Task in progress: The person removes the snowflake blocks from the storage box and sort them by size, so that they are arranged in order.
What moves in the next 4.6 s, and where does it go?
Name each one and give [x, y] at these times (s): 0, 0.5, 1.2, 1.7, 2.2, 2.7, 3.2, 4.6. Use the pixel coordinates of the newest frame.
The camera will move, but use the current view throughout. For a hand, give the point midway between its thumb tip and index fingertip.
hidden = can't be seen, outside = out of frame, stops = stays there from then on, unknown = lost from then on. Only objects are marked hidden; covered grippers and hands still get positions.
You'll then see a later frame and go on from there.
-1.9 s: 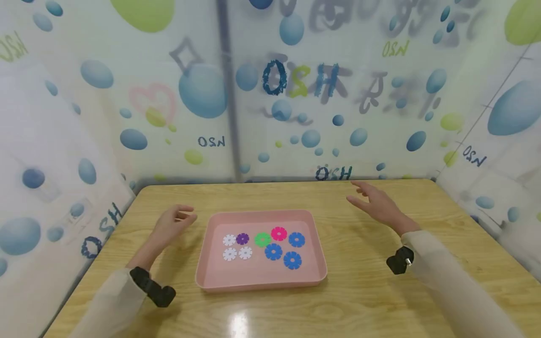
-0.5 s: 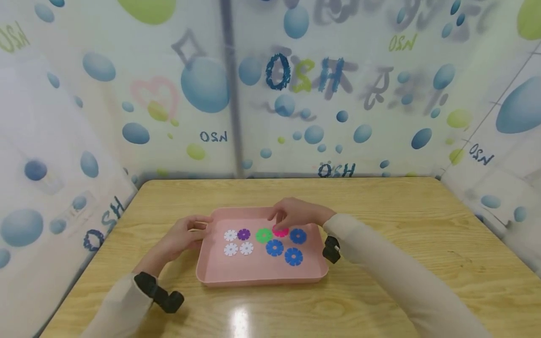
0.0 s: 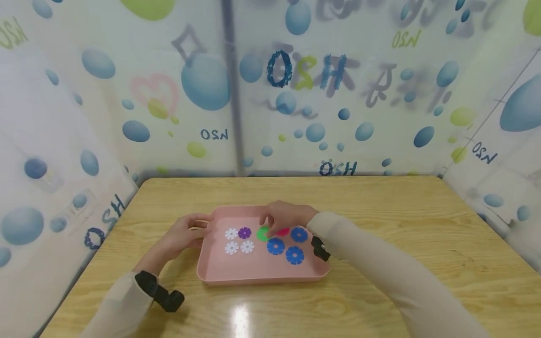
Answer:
green snowflake block: [264, 234] [264, 234] [265, 232] [274, 225] [310, 211] [334, 217] [332, 224] [331, 225]
right hand: [258, 233] [258, 237] [259, 232] [268, 222] [307, 208] [331, 213] [329, 221] [306, 211]

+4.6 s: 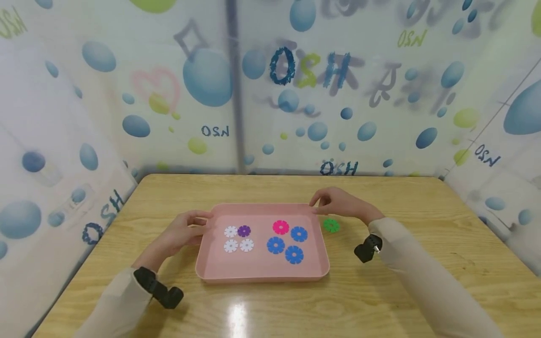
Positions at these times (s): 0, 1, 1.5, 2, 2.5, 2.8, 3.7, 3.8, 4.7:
blue snowflake block: [276, 245] [276, 245] [275, 245] [275, 245] [275, 246] [276, 244] [326, 212] [336, 213] [349, 225]
right hand: [307, 210] [266, 239] [269, 245] [270, 245] [270, 245] [269, 241] [322, 209] [332, 210] [344, 222]

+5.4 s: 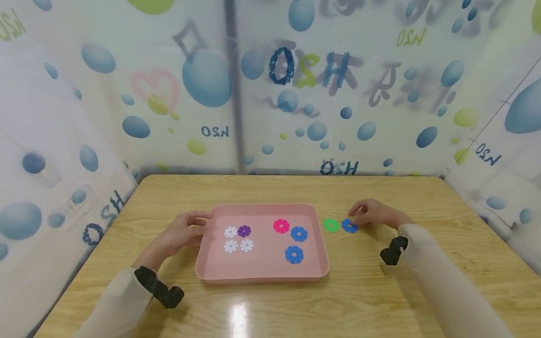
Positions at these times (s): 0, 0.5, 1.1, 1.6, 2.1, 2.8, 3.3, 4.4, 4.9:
blue snowflake block: [294, 254] [294, 254] [294, 254] [294, 254] [293, 254] [292, 254] [294, 254] [322, 228] [353, 216]
right hand: [346, 218] [325, 212] [290, 233] [281, 251] [285, 256] [286, 256] [287, 253] [315, 226] [348, 213]

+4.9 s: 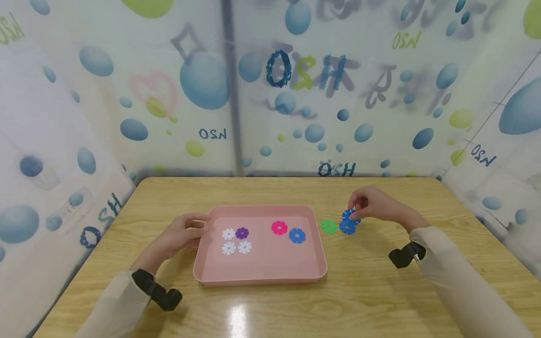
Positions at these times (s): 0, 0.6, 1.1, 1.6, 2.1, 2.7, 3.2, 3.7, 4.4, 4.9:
blue snowflake block: [351, 217] [366, 224] stops
right hand: [346, 214] [361, 220] [360, 222] [359, 224] [359, 224] [356, 216] [329, 214] [300, 222] [287, 231] [288, 234]

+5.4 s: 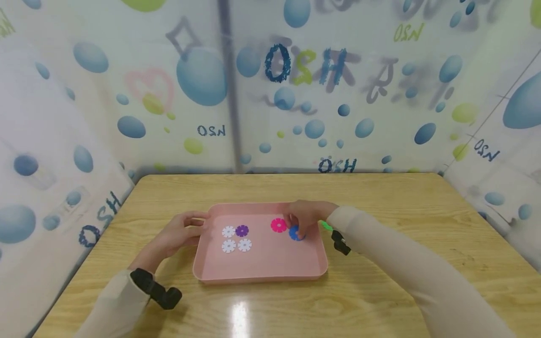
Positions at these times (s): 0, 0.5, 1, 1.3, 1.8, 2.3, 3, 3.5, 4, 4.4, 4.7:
blue snowflake block: [297, 233] [297, 232] [298, 232] [298, 231] [316, 213] [362, 209] [387, 224] stops
right hand: [288, 232] [289, 232] [289, 229] [290, 229] [309, 211] [355, 207] [380, 220] [378, 223] [378, 222] [378, 219] [367, 213]

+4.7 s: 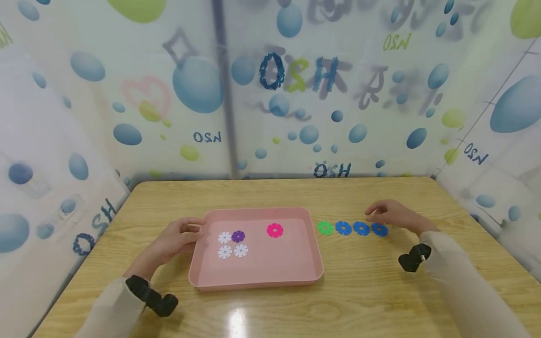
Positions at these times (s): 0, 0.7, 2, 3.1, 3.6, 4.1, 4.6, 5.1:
hot pink snowflake block: [275, 230] [275, 230] [275, 230] [274, 230] [276, 230] [278, 231] [281, 228] [316, 209]
right hand: [362, 216] [310, 217] [272, 227] [269, 229] [271, 231] [272, 230] [277, 225] [314, 207]

